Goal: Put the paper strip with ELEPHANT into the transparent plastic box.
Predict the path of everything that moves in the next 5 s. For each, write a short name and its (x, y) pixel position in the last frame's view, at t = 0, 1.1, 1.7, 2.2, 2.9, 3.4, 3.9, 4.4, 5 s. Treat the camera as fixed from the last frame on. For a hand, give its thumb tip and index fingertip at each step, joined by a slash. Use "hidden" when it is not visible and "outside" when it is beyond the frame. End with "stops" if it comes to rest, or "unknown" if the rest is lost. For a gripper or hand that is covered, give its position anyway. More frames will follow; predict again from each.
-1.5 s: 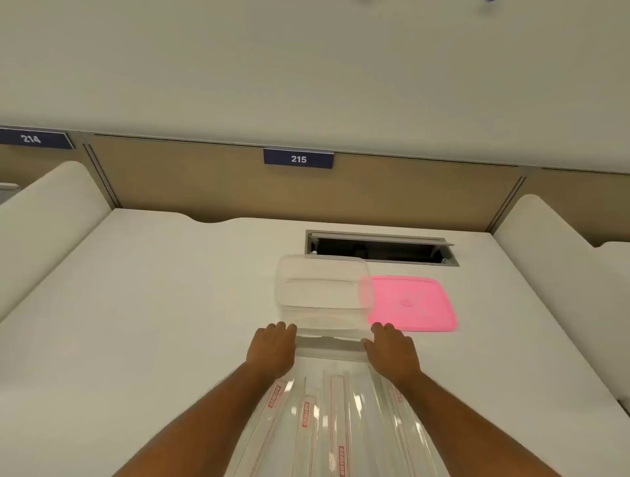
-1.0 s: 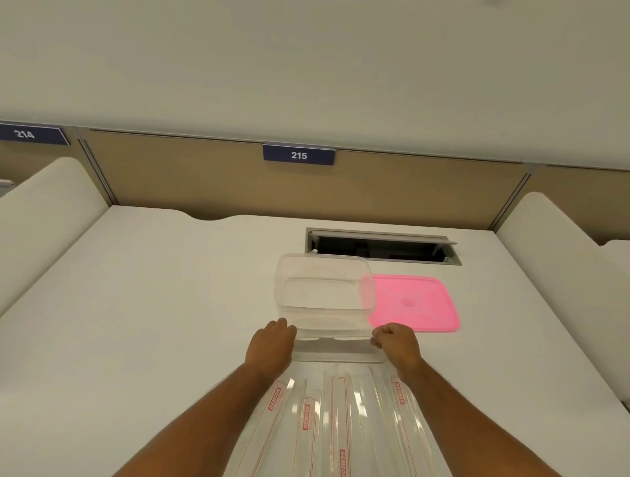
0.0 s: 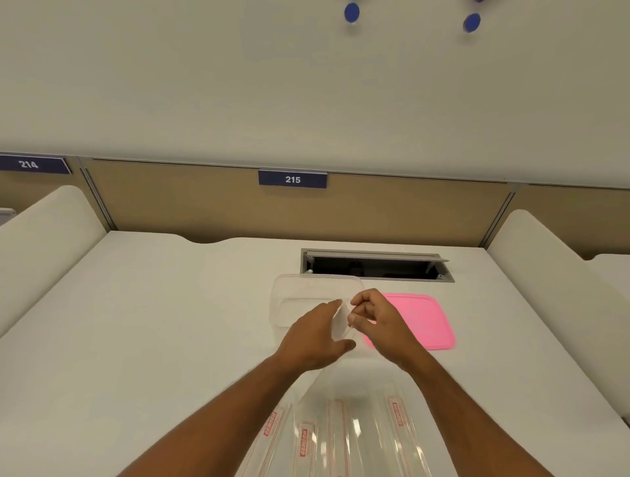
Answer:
ELEPHANT paper strip in clear holder: (339, 323) (320, 310) (328, 295) (325, 300) (317, 317) (318, 323) stops
left hand: (356, 340)/(341, 299) (303, 281)/(292, 294) (307, 305)/(299, 266) (298, 307)/(299, 285) (290, 325)/(288, 308) (284, 328)/(290, 316) (291, 330)/(291, 314) (294, 310)/(289, 303) (255, 374)/(247, 354)
right hand: (349, 315)/(351, 305) (336, 342)/(338, 298) (360, 312)/(350, 281) (351, 309)/(342, 285) (342, 321)/(336, 309) (344, 325)/(344, 322) (342, 327)/(342, 318) (324, 306)/(324, 298) (290, 342)/(288, 337)

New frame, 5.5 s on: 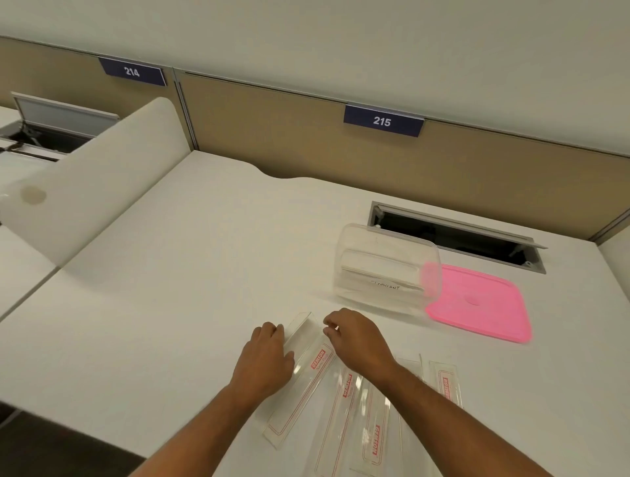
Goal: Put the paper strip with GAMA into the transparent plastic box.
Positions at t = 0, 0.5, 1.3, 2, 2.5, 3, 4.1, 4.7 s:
GAMA paper strip in clear holder: (291, 344) (292, 339) (284, 326) (332, 312) (355, 331) (372, 298) (391, 250) (387, 258)
left hand: (293, 346)/(285, 333) (295, 343)/(285, 331) (285, 305)/(280, 314) (299, 326)/(301, 277) (324, 333)/(333, 296) (343, 306)/(350, 270) (358, 250)/(363, 230) (348, 256)/(352, 249)
right hand: (325, 325)/(324, 320) (326, 324)/(325, 315) (296, 344)/(298, 327) (361, 316)/(348, 309) (383, 325)/(368, 318) (387, 306)/(395, 280) (417, 260)/(420, 245) (412, 266)/(415, 258)

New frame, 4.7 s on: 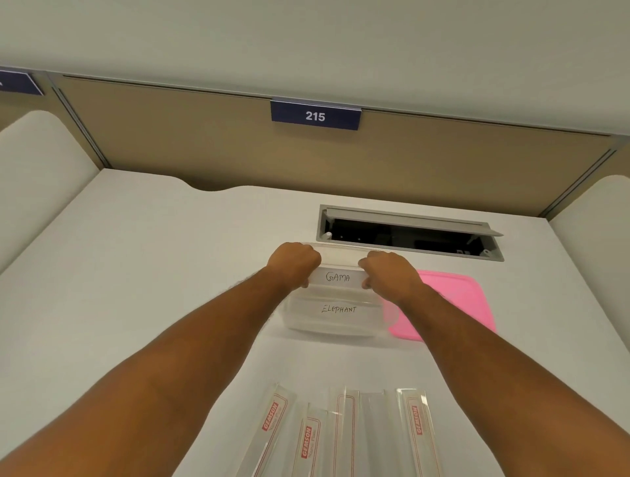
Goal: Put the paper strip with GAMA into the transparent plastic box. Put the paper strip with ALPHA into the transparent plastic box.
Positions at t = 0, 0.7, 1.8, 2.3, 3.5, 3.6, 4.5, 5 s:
ALPHA paper strip in clear holder: (262, 440) (262, 440) (262, 440) (262, 440) (275, 416) (279, 402) (329, 374) (346, 368)
left hand: (294, 281)/(297, 274) (293, 272)/(302, 272) (302, 297)/(300, 292) (281, 367)/(294, 349) (267, 354)/(280, 365) (264, 345)/(277, 353) (297, 355)/(299, 350) (303, 396)/(315, 347)
right hand: (366, 282)/(369, 272) (372, 281)/(363, 276) (346, 283)/(352, 278) (327, 323)/(328, 307) (303, 375)/(298, 384) (286, 392)/(286, 404) (334, 374)/(323, 378) (352, 370)/(341, 376)

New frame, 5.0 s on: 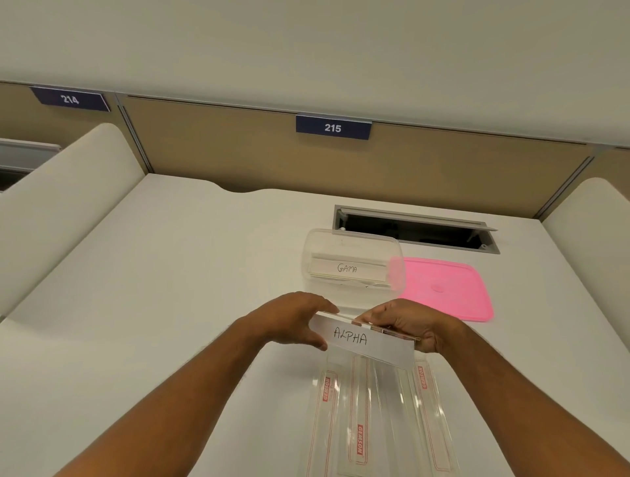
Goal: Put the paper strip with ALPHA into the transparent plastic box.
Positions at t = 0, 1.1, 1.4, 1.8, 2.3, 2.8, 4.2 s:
ALPHA paper strip in clear holder: (359, 340) (361, 256) (356, 259) (354, 271) (352, 281) (351, 284) (349, 286)
left hand: (326, 343)/(335, 307) (335, 270)/(335, 247) (328, 267)/(331, 244) (324, 272)/(326, 260) (319, 277)/(321, 271) (320, 274)/(327, 270) (331, 302)/(335, 300)
right hand: (367, 319)/(357, 327) (387, 268)/(385, 246) (383, 267)/(379, 249) (380, 276)/(380, 265) (379, 283)/(380, 279) (383, 280)/(377, 278) (343, 304)/(343, 306)

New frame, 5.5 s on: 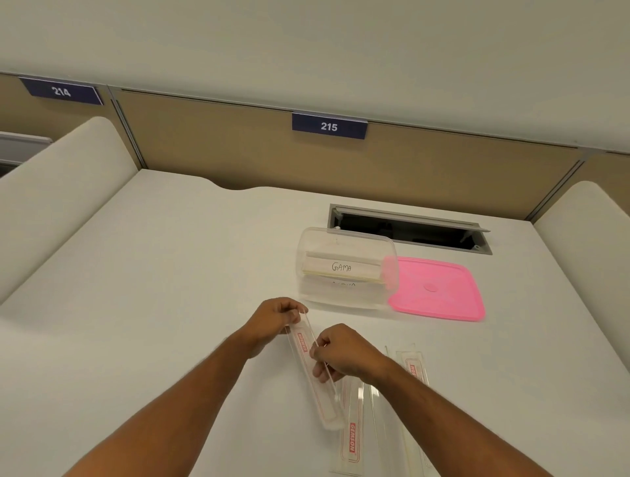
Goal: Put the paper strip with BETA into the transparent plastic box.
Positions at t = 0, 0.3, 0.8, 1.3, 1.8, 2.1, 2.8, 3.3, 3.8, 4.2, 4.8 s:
BETA paper strip in clear holder: (316, 372) (330, 345) (353, 340) (357, 335) (351, 298) (354, 273) (352, 252) (345, 258) (346, 266) stops
left hand: (294, 315)/(305, 317) (290, 310)/(300, 305) (317, 339)/(330, 298) (317, 337)/(327, 303) (322, 309)/(326, 278) (326, 285)/(330, 252) (327, 259)/(333, 231) (321, 262)/(321, 243) (315, 267)/(318, 255) (319, 259)/(320, 253) (340, 259)/(339, 252)
right hand: (313, 350)/(313, 358) (332, 332)/(326, 332) (359, 321)/(351, 324) (366, 304)/(367, 321) (379, 315)/(374, 289) (381, 285)/(381, 266) (374, 262)/(373, 239) (367, 262)/(369, 248) (370, 268)/(369, 261) (377, 261)/(370, 259) (365, 266)/(365, 260)

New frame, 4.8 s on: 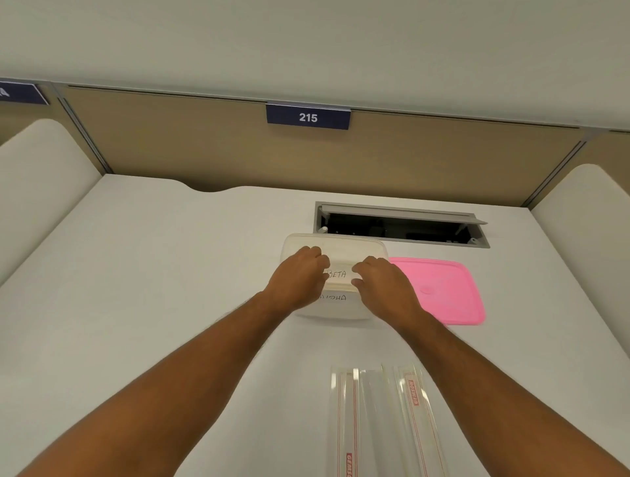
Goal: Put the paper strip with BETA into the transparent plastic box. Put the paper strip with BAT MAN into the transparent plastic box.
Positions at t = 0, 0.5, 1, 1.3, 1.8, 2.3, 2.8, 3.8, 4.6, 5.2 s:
BAT MAN paper strip in clear holder: (348, 425) (348, 425) (348, 425) (342, 416) (329, 369) (338, 346) (356, 343) (353, 300) (341, 254) (336, 259)
left hand: (327, 271)/(326, 262) (338, 335)/(342, 328) (337, 360)/(345, 361) (328, 361)/(337, 373) (300, 324)/(308, 337) (296, 321)/(306, 328) (335, 368)/(330, 316) (329, 332)/(326, 290) (315, 272)/(318, 234) (308, 266)/(310, 238)
right hand: (354, 277)/(355, 269) (347, 322)/(345, 322) (353, 346)/(352, 348) (363, 345)/(359, 355) (352, 345)/(344, 355) (352, 353)/(344, 352) (374, 342)/(367, 347) (372, 302)/(381, 301) (372, 276)/(369, 237) (365, 266)/(362, 247)

